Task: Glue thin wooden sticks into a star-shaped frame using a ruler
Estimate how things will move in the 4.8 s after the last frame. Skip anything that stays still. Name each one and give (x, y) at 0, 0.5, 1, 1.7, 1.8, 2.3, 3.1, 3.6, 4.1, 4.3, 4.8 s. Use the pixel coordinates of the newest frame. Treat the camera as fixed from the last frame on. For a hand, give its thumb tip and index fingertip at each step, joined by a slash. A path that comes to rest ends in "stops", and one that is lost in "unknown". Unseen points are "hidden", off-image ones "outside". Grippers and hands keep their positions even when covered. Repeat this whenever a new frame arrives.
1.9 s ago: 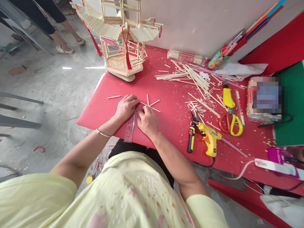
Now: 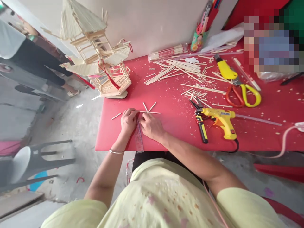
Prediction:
right hand: (141, 123)/(140, 123) (141, 123)/(139, 122) (141, 122)/(139, 122) (142, 123)/(139, 122) (142, 122)/(140, 122) (141, 123)/(140, 123) (141, 123)/(140, 123) (141, 123)/(140, 123) (141, 123)/(139, 122) (143, 122)/(138, 118) (159, 121)/(156, 118)

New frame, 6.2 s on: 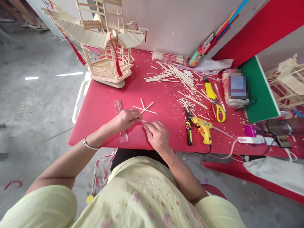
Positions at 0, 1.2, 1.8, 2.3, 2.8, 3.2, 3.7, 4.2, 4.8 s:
short wooden stick: (144, 122) (151, 116) (154, 119) (151, 121) stops
yellow hot glue gun: (203, 127) (203, 127) (204, 126) (209, 125) (187, 118) (182, 115) (179, 115) (179, 115) (177, 117)
left hand: (140, 118)/(141, 122) (154, 121)/(152, 123) (159, 123)/(156, 125) (154, 124)/(155, 125) (157, 125)/(153, 127) (156, 126)/(153, 128) (157, 128)/(154, 130) stops
right hand: (146, 126)/(143, 123) (157, 120)/(155, 119) (204, 134)/(211, 125) (210, 134)/(213, 130) (177, 132)/(190, 122) (179, 124)/(189, 116) (178, 124)/(185, 115) (178, 124)/(185, 116) (175, 125)/(182, 117)

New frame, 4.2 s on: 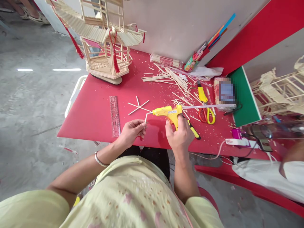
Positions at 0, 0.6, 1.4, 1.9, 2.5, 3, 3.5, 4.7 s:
short wooden stick: (146, 118) (145, 119) (145, 118) (145, 116) (147, 114) (144, 112) stops
yellow hot glue gun: (171, 113) (169, 116) (191, 124) stops
left hand: (149, 123)/(146, 126) (148, 123)/(145, 127) (149, 121)/(145, 125) (148, 119)/(145, 123) (138, 111)/(137, 113) (137, 103)/(138, 104) (137, 103)/(139, 105) (134, 103)/(138, 108)
right hand: (169, 121)/(176, 114) (166, 122)/(174, 116) (186, 127)/(195, 128) (163, 128)/(166, 123) (150, 118)/(149, 118) (148, 117)/(148, 117) stops

